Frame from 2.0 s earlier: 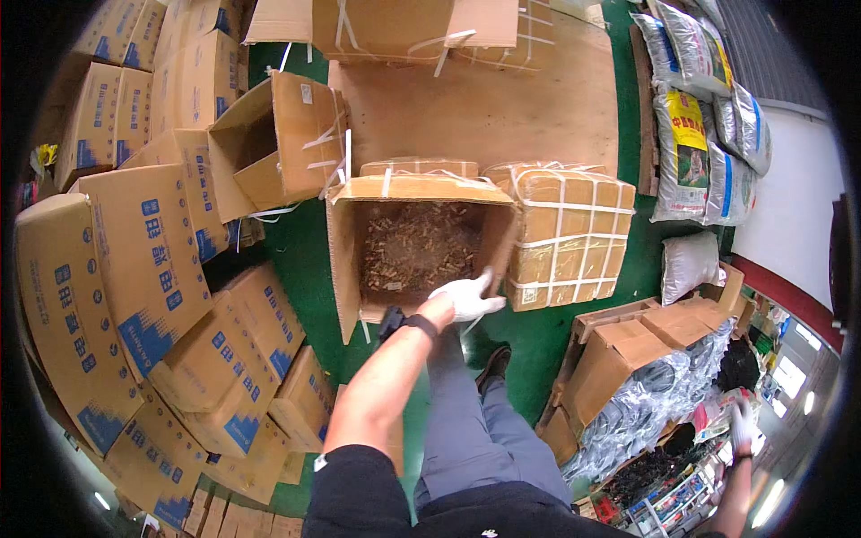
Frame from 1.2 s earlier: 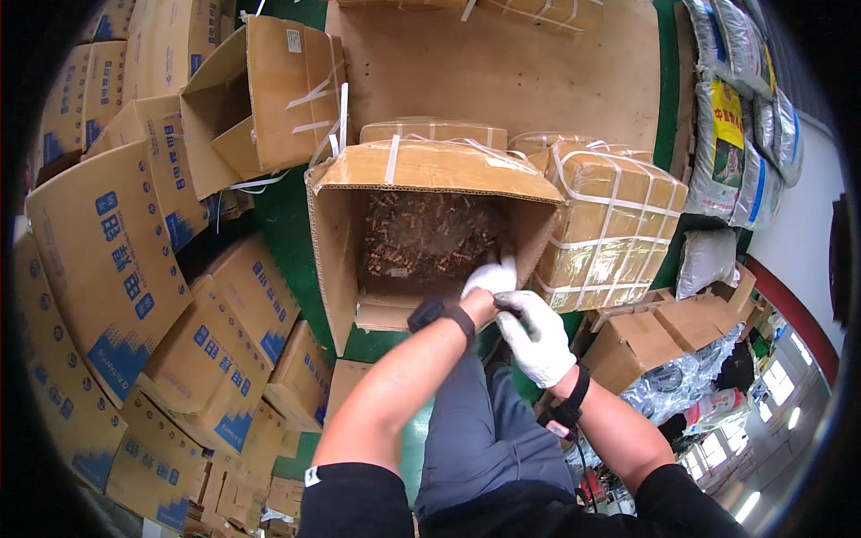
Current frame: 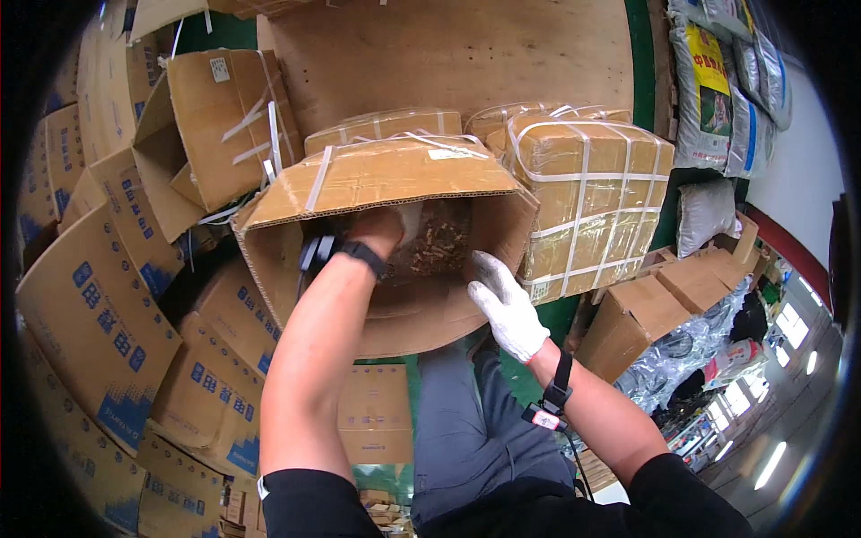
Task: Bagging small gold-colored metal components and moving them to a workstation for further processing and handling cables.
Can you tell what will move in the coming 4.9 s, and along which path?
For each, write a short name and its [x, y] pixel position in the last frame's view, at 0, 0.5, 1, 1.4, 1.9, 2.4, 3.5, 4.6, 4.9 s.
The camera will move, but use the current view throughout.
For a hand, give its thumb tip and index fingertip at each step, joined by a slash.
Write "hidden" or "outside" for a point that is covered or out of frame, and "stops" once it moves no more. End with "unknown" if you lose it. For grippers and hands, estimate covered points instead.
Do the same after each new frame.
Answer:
clear zip bags of gold metal parts: hidden [436, 287] [415, 269] [465, 319] [565, 341] [600, 295] [581, 264] [583, 270] [570, 273]
clear zip bag of gold metal parts: hidden hidden hidden hidden hidden [390, 256] [615, 264] hidden hidden
left hand: [424, 176]/[413, 150] [430, 273]/[415, 285] [437, 275]/[421, 274] [431, 218]/[423, 202] [451, 197]/[452, 187] [407, 283]/[411, 285] [668, 299]/[643, 301] [365, 222]/[365, 197] [337, 233]/[335, 217]
right hand: [474, 286]/[479, 254] [439, 304]/[451, 268] [409, 287]/[408, 289] [489, 345]/[477, 351] [588, 424]/[579, 418] [632, 323]/[616, 329] [622, 310]/[601, 290] [607, 283]/[619, 262] [599, 283]/[609, 259]

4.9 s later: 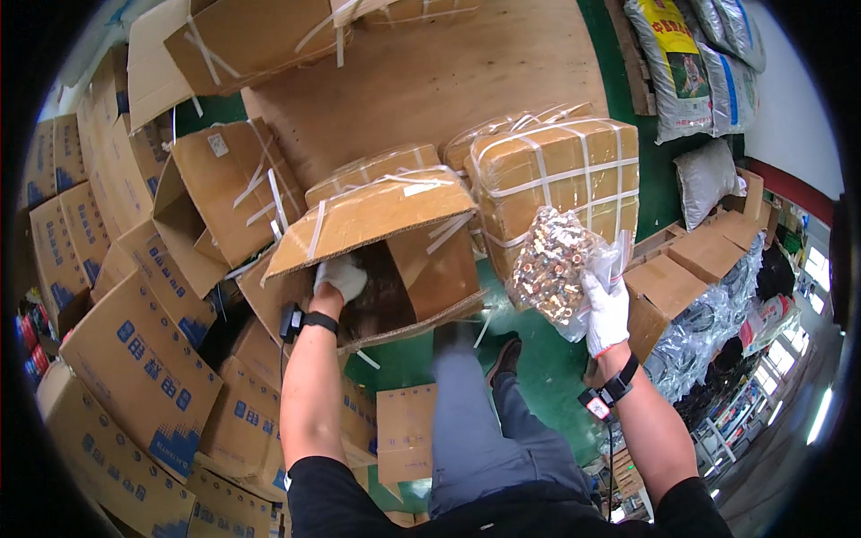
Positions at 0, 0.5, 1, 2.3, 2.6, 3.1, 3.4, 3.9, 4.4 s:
clear zip bags of gold metal parts: [560, 272] [572, 267] [570, 267] [582, 277] [607, 280] [611, 256] [579, 251] [565, 262] [577, 261]
clear zip bag of gold metal parts: hidden [383, 262] [386, 256] [387, 377] [542, 315] [568, 245] hidden hidden hidden
left hand: [354, 268]/[351, 255] [386, 273]/[372, 265] [373, 267]/[369, 247] [408, 405]/[417, 404] [562, 354]/[549, 356] [610, 274]/[606, 272] [597, 306]/[596, 305] [519, 238]/[497, 227] [530, 228]/[514, 220]
right hand: [587, 276]/[596, 253] [597, 275]/[603, 255] [595, 272]/[602, 251] [603, 279]/[608, 248] [621, 277]/[621, 254] [632, 269]/[610, 244] [593, 262]/[611, 258] [599, 274]/[594, 252] [603, 274]/[594, 270]

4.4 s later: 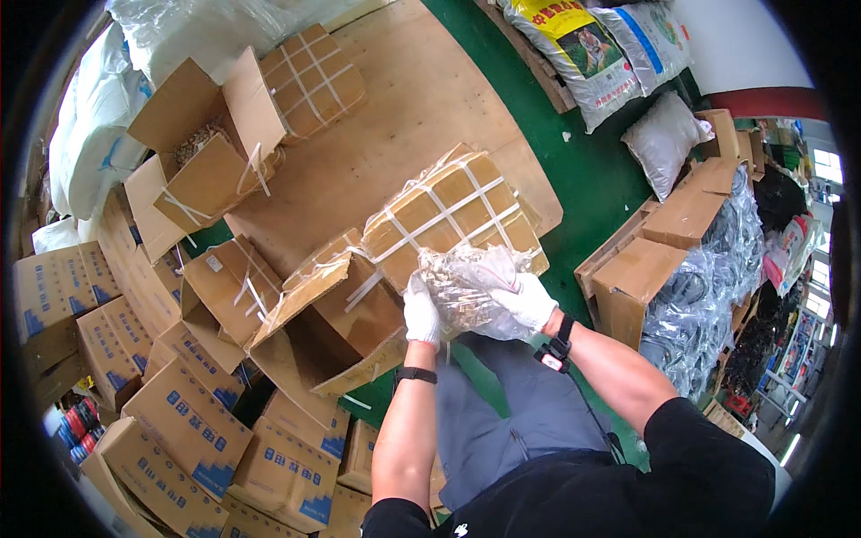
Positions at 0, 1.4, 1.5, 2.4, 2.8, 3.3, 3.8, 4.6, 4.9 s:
clear zip bags of gold metal parts: [471, 288] [606, 536] outside [626, 535] [633, 530] [637, 532] [631, 536] outside outside
right hand: [492, 293]/[487, 291] outside/[597, 536] outside outside [625, 537]/[625, 533] [632, 537]/[631, 534] outside stops

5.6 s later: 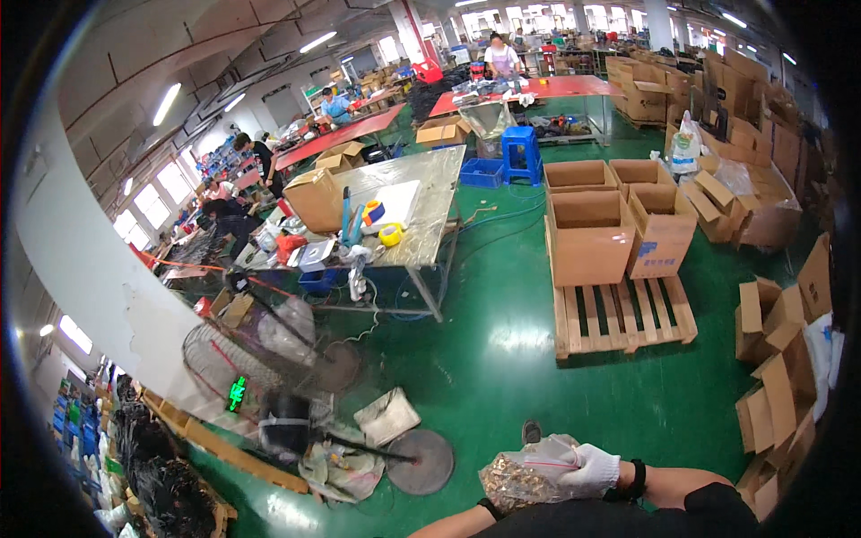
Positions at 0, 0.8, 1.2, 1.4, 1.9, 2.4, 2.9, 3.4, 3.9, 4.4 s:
clear zip bags of gold metal parts: [527, 476] [487, 262] [487, 198] [485, 175] [480, 141] [469, 122] [437, 128] [390, 137] [345, 148] [312, 158]
left hand: [551, 487]/[551, 462] [485, 262]/[497, 257] [502, 201]/[502, 199] [499, 184]/[499, 177] [489, 140]/[491, 142] [474, 121]/[475, 125] [445, 135]/[445, 139] [394, 136]/[393, 142] [349, 148]/[348, 153] [316, 157]/[316, 162]
right hand: [557, 487]/[545, 478] [504, 248]/[493, 253] [500, 186]/[500, 190] [494, 160]/[493, 165] [489, 132]/[489, 135] [476, 113]/[478, 115] [438, 111]/[435, 116] [394, 131]/[394, 134] [348, 142]/[349, 143] [315, 153]/[316, 154]

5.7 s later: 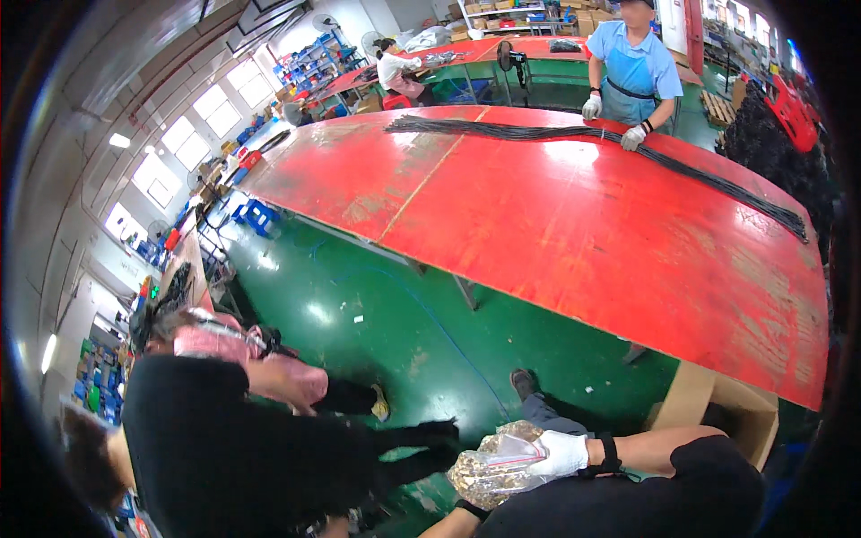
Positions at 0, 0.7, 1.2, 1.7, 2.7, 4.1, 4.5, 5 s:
clear zip bags of gold metal parts: [495, 467] [384, 322] [302, 274] [251, 259] [209, 247] [221, 198] [236, 172] [247, 170]
left hand: [514, 451]/[511, 436] [396, 304]/[400, 303] [319, 258]/[326, 259] [264, 250]/[268, 253] [217, 241]/[221, 243] [223, 205]/[228, 203] [240, 193]/[240, 193] [242, 172]/[245, 175]
right hand: [525, 473]/[514, 467] [398, 321]/[398, 324] [304, 268]/[310, 272] [251, 248]/[255, 253] [210, 241]/[211, 243] [219, 193]/[219, 194] [237, 171]/[238, 170] [246, 172]/[249, 171]

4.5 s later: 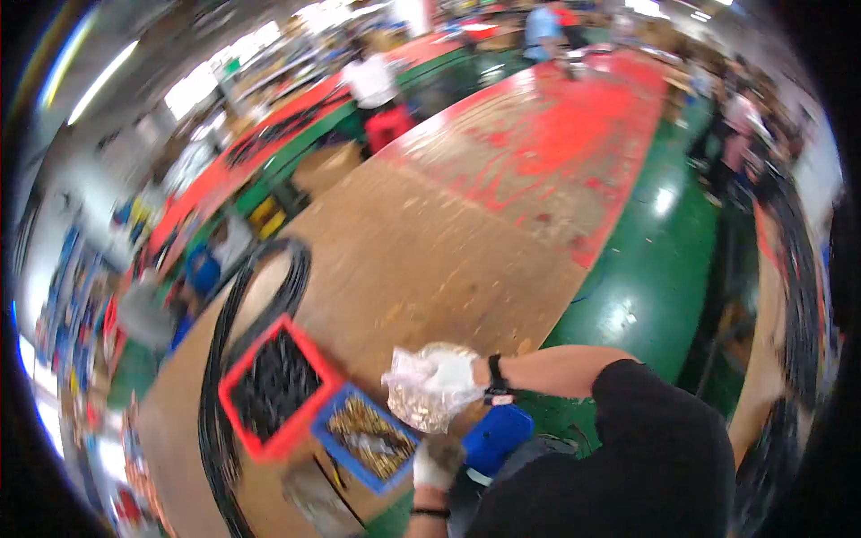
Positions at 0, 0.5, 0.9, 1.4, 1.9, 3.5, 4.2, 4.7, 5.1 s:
clear zip bags of gold metal parts: [425, 387] [405, 361] [412, 353] [417, 354] [425, 351] [403, 357] stops
left hand: [460, 443]/[459, 443] [397, 389]/[407, 390] [412, 361]/[417, 363] [404, 359]/[407, 355] [392, 361]/[398, 360] [403, 375]/[399, 363] stops
right hand: [424, 384]/[409, 382] [409, 372]/[409, 359] [420, 366]/[422, 355] [406, 368]/[409, 355] [399, 380]/[401, 371] [397, 370]/[397, 371] [396, 368]/[400, 370] stops

